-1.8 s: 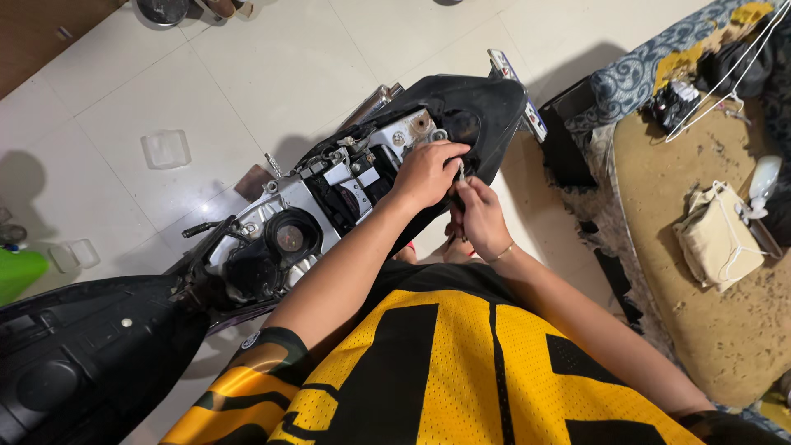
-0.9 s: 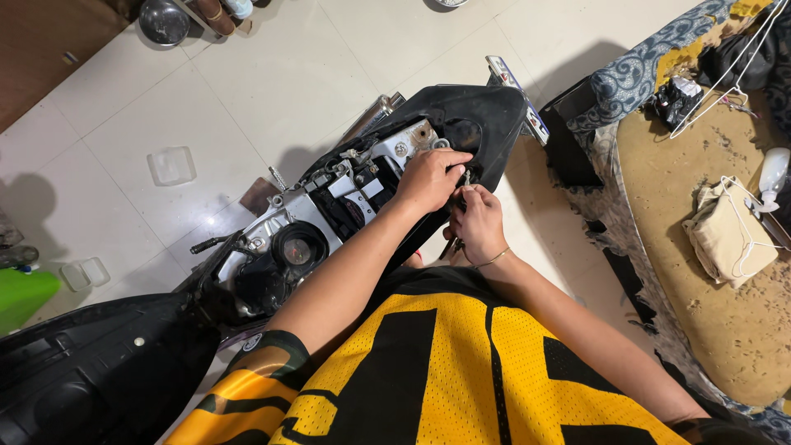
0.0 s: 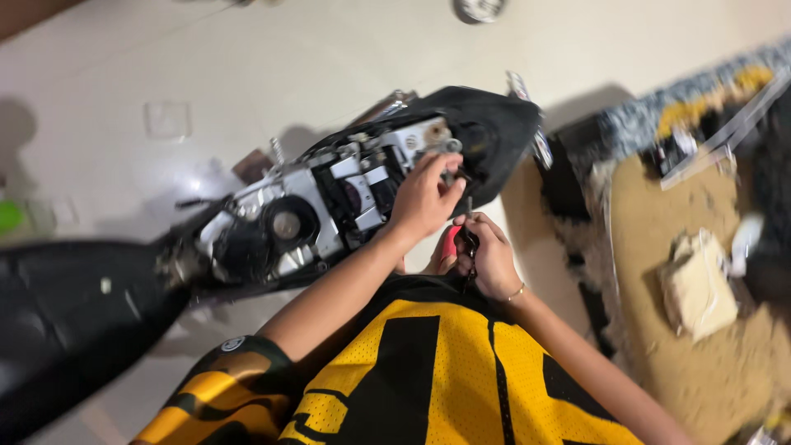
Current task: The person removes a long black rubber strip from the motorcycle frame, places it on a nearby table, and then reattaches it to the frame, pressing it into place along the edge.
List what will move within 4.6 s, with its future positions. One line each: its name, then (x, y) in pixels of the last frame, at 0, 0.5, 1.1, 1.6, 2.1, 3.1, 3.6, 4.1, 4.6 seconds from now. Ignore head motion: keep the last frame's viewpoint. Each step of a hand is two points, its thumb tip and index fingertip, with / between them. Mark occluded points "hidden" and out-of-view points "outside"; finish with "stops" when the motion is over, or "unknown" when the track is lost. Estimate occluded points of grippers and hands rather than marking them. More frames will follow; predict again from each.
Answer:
bunch of keys on a ring: (468, 237) (353, 247) (284, 438) outside outside hidden hidden hidden hidden
left hand: (461, 183)/(457, 162) (363, 250)/(368, 237) (284, 427)/(287, 418) outside outside (331, 287)/(321, 275) (370, 233)/(359, 222) (382, 227)/(374, 219) (389, 233)/(386, 212)
right hand: (474, 222)/(460, 223) (350, 245)/(338, 239) (288, 427)/(275, 416) outside outside (379, 203)/(373, 197) (377, 195)/(369, 193) (361, 199)/(356, 197) (382, 201)/(380, 196)

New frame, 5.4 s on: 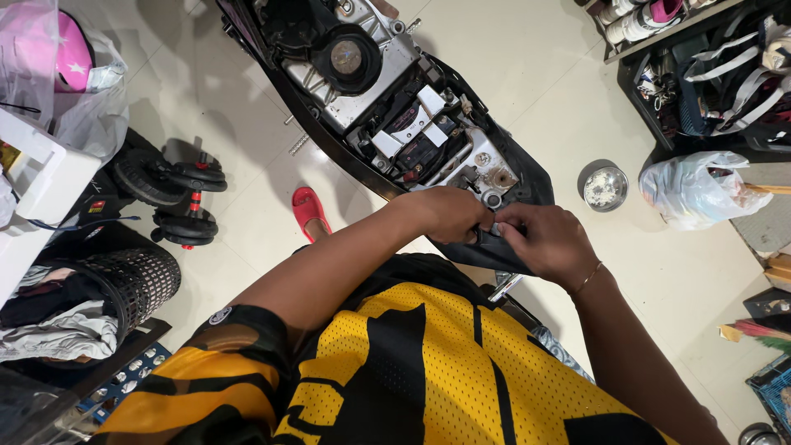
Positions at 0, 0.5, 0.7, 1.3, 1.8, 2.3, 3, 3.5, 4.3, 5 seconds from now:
long black motorcycle side panel with red stripe: (324, 140) (324, 140) (324, 140) (324, 140) (324, 140) (324, 140) (350, 158) (339, 147) (346, 151) (340, 144)
small silver fastener: (497, 229) (509, 229) (514, 229) (447, 189) (397, 143) (384, 131) (380, 158) hidden hidden hidden
left hand: (471, 244)/(486, 232) (477, 242)/(485, 232) (473, 232)/(479, 216) (441, 185)/(449, 192) (386, 137)/(404, 133) (376, 107)/(381, 110) (352, 131)/(335, 138) (342, 116)/(335, 127) (345, 121)/(355, 136) (358, 125)/(369, 145)
right hand: (501, 229)/(499, 224) (499, 231)/(497, 222) (496, 234)/(495, 219) (455, 196)/(452, 198) (399, 142)/(397, 145) (381, 109)/(382, 115) (366, 160)/(377, 150) (371, 169)/(379, 171) (376, 268)/(381, 260) (423, 221)/(437, 197)

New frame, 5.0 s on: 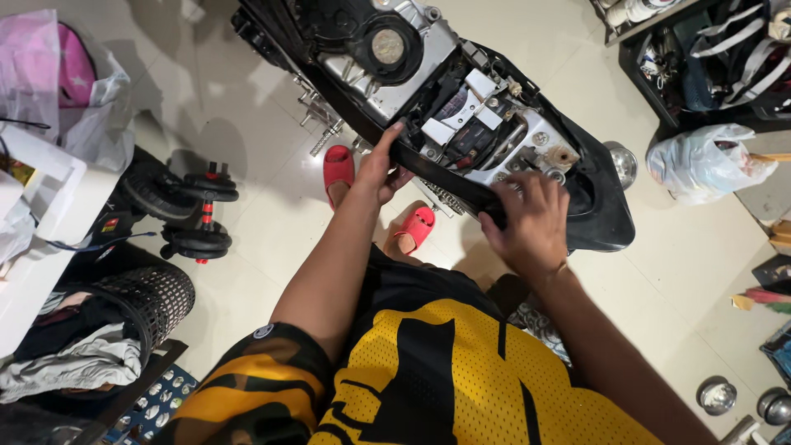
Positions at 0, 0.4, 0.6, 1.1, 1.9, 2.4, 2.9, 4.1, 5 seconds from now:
long black motorcycle side panel with red stripe: (391, 146) (381, 142) (370, 136) (367, 140) (346, 117) (329, 103) (336, 107) (327, 101) (331, 99)
left hand: (398, 126)/(406, 146) (398, 123)/(408, 140) (397, 119)/(408, 135) (394, 114)/(408, 138) (312, 58)/(336, 74) (311, 59)/(328, 58) (317, 66)/(340, 78) (317, 64)/(329, 74) (317, 64)/(334, 71)
right hand: (483, 217)/(498, 192) (483, 211)/(496, 187) (481, 207)/(494, 185) (467, 200)/(481, 178) (312, 40)/(331, 39) (307, 39)/(330, 37) (310, 38)/(331, 40) (300, 33)/(323, 38) (306, 31)/(327, 35)

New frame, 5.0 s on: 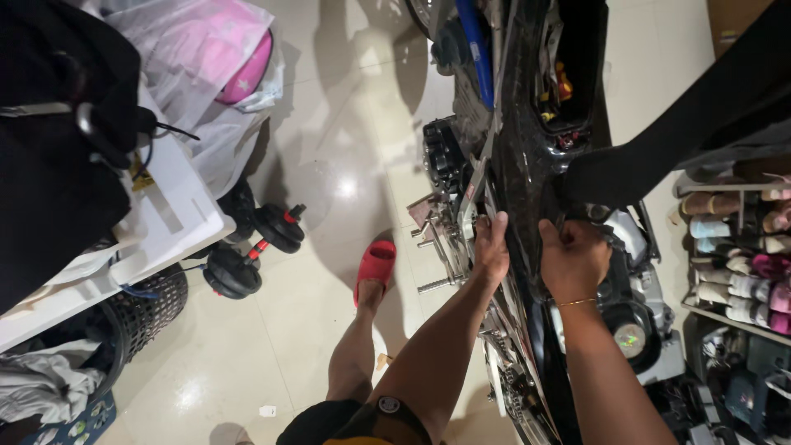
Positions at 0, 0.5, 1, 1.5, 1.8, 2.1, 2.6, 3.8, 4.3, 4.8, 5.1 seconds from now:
long black motorcycle side panel with red stripe: (536, 321) (536, 317) (533, 320) (533, 321) (531, 322) (530, 324) (528, 319) (504, 354) (489, 341) (463, 332) (456, 332)
left hand: (499, 208)/(499, 211) (500, 210)/(499, 210) (494, 202)/(490, 203) (491, 181)/(492, 183) (491, 181)/(491, 184) (480, 193)/(480, 194) (495, 225)/(489, 222) (496, 282)/(493, 260) (484, 283)/(481, 260) (447, 282)/(452, 279) (447, 264)/(453, 282)
right hand: (542, 220)/(561, 245) (545, 219)/(564, 241) (544, 221)/(560, 249) (543, 221)/(561, 248) (542, 220)/(561, 249) (546, 224)/(566, 253) (536, 228)/(550, 243) outside/(534, 415) (542, 427)/(521, 408) (517, 433)/(501, 420) (513, 433)/(499, 421)

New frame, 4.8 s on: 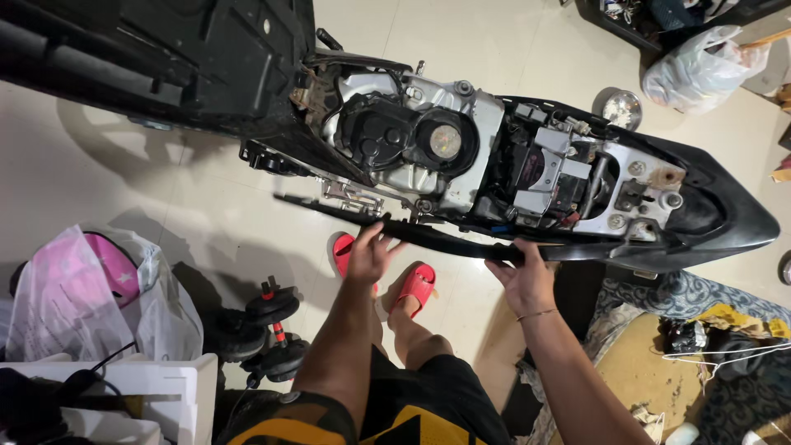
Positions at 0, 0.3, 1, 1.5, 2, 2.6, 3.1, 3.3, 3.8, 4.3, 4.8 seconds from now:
long black motorcycle side panel with red stripe: (426, 237) (422, 244) (447, 239) (459, 241) (427, 259) (434, 247) (422, 252) (417, 260) (459, 286) outside outside
left hand: (382, 227)/(385, 219) (364, 221)/(388, 220) (364, 227)/(385, 220) (352, 244)/(370, 223) (340, 278)/(352, 246) (351, 302)/(369, 272) (356, 317)/(361, 282) (356, 321)/(359, 285) (389, 364)/(381, 335) outside outside
right hand: (524, 243)/(514, 246) (523, 245)/(513, 248) (653, 232)/(633, 244) (669, 209)/(668, 233) (722, 209)/(756, 158) (737, 181)/(740, 139) (695, 184)/(688, 151) (690, 184)/(698, 140) (676, 170)/(671, 134) (590, 338)/(570, 322) outside

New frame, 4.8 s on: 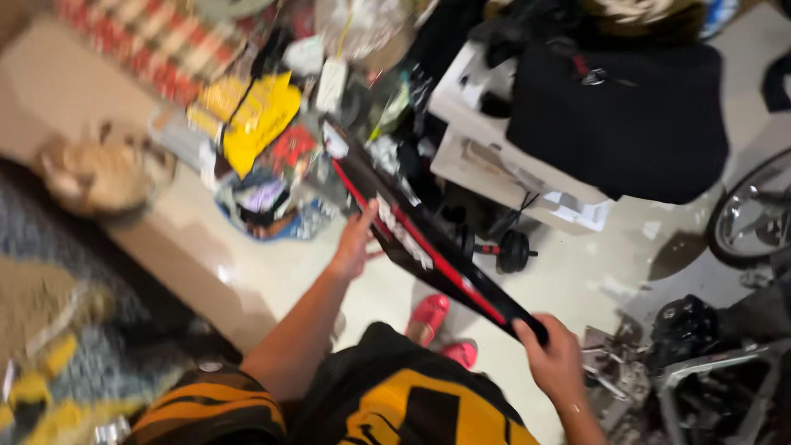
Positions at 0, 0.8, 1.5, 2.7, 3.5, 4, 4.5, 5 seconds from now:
long black motorcycle side panel with red stripe: (420, 250) (278, 84) (272, 51) hidden hidden hidden hidden hidden
left hand: (373, 201)/(372, 205) (291, 121)/(284, 130) (305, 109)/(307, 100) (520, 401)/(520, 394) outside outside outside outside
right hand: (517, 318)/(525, 316) (352, 152)/(361, 137) (332, 152)/(330, 119) outside outside outside outside outside

